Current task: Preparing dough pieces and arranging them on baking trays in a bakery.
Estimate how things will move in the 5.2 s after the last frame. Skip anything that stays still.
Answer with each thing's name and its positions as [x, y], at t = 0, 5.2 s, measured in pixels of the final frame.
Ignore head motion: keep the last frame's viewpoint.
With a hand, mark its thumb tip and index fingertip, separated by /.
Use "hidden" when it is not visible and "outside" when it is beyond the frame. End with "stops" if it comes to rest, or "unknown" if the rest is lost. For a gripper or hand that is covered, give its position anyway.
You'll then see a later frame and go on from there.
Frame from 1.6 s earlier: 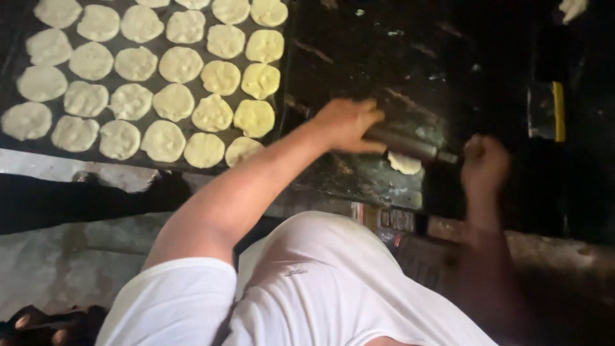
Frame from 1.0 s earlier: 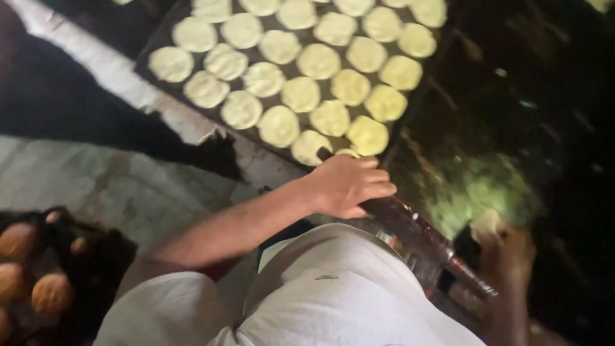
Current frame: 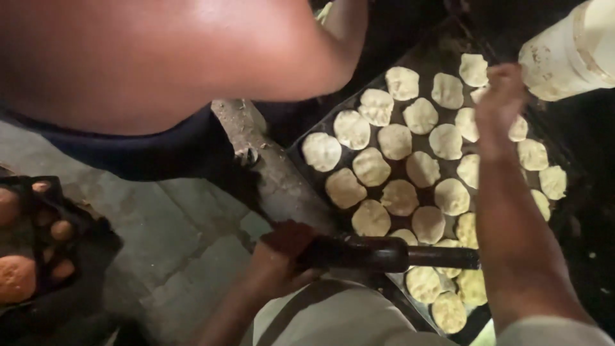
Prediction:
flattened dough disc: [480, 95] [441, 21]

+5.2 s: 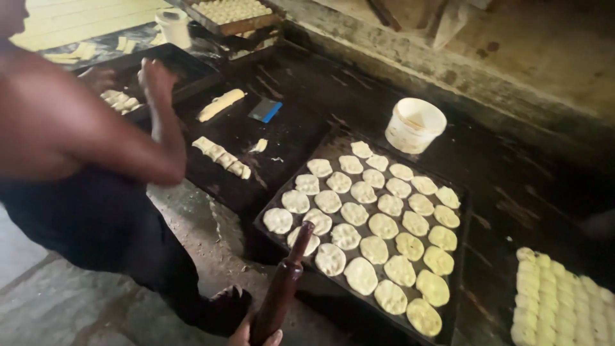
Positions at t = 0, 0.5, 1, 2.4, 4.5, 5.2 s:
dark wooden rolling pin: hidden hidden hidden [367, 340] [428, 342] [425, 339]

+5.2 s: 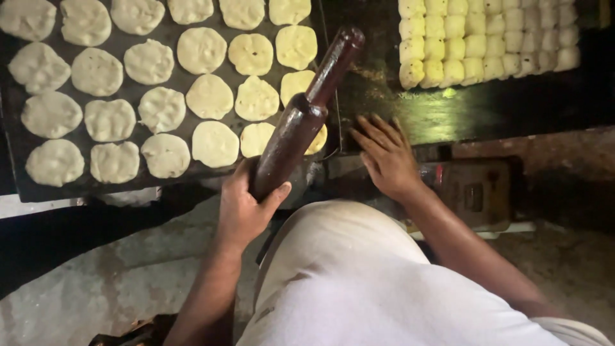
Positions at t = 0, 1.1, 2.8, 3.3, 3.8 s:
dark wooden rolling pin: [289, 144] [205, 163] [121, 164] [121, 159] [127, 180]
left hand: [288, 185]/[270, 165] [215, 204]/[190, 188] [157, 198]/[145, 190] [160, 195]/[150, 184] [169, 210]/[140, 191]
right hand: [371, 153]/[369, 122] [399, 77]/[404, 56] unknown

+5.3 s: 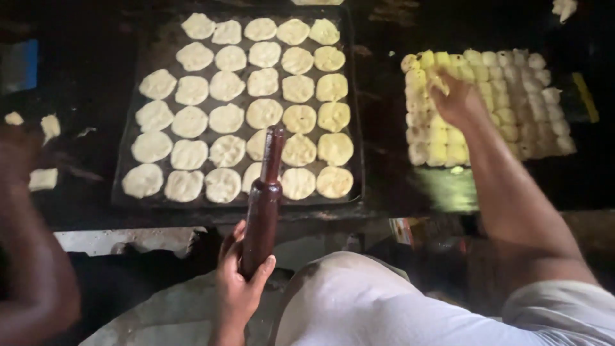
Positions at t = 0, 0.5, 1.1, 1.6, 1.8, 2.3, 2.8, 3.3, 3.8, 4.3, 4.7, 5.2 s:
dark wooden rolling pin: [261, 221] [287, 215] [299, 199] [278, 201] [268, 204] [256, 196] [263, 192] [266, 197] [263, 199] [258, 213] [267, 201] [312, 203]
small dough ball: [410, 63] [410, 63] [410, 63] [410, 63] [410, 63] [410, 63] [410, 63] [410, 63] [410, 63] [403, 43] [392, 46] [392, 46]
left hand: [273, 259]/[253, 234] [296, 248]/[275, 222] [303, 237]/[287, 216] [290, 238]/[272, 217] [282, 235]/[261, 214] [273, 229]/[250, 212] [277, 225]/[255, 210] [279, 229]/[261, 212] [277, 230]/[261, 213] [270, 244]/[253, 229] [276, 237]/[258, 214] [309, 242]/[296, 214]
right hand: [427, 87]/[435, 72] [474, 49]/[488, 30] [536, 132]/[546, 117] [433, 144]/[442, 118] [431, 90]/[430, 81] [406, 39]/[403, 34] [395, 46]/[394, 38] [411, 42]/[410, 40] [369, 94]/[386, 78] [370, 50]/[377, 32] [377, 139]/[367, 124] [529, 289]/[530, 283]

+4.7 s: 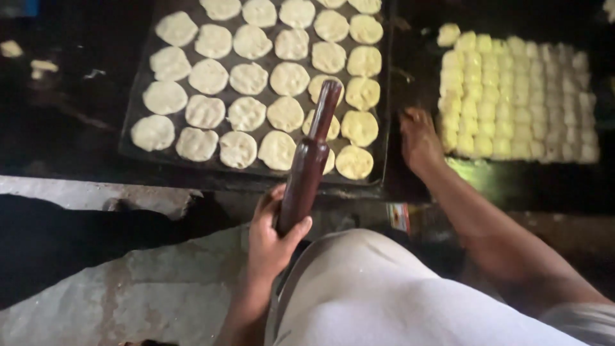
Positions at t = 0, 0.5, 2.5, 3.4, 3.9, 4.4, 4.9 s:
dark wooden rolling pin: [302, 181] [349, 189] [374, 146] [335, 146] [310, 160] [338, 160] [379, 156]
left hand: [308, 219]/[290, 192] [341, 229]/[330, 198] [380, 189]/[365, 175] [347, 178]/[329, 161] [320, 196]/[309, 186] [351, 195]/[335, 181] [384, 191]/[368, 170]
right hand: [411, 132]/[404, 115] [520, 299]/[521, 294] outside [538, 53]/[545, 44] [546, 48]/[544, 51] outside/[614, 37] outside

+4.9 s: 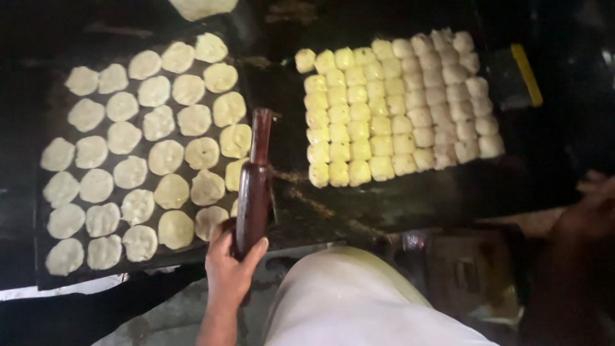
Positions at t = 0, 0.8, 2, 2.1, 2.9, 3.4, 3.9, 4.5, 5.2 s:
dark wooden rolling pin: [252, 206] [298, 188] [320, 178] [325, 188] [279, 200] [302, 195] [302, 195] [345, 178] [281, 183]
left hand: [263, 240]/[246, 222] [305, 228]/[290, 209] [321, 225]/[305, 205] [325, 227]/[308, 205] [287, 239]/[271, 220] [305, 235]/[291, 214] [308, 236]/[291, 217] [345, 218]/[332, 195] [289, 226]/[272, 209]
right hand: [579, 188]/[575, 175] [516, 147]/[516, 142] [546, 197]/[512, 183] [550, 189]/[533, 180] [482, 113]/[482, 110] [462, 106]/[464, 104] [535, 194]/[528, 190] [451, 184]/[470, 163] [408, 139]/[429, 106]

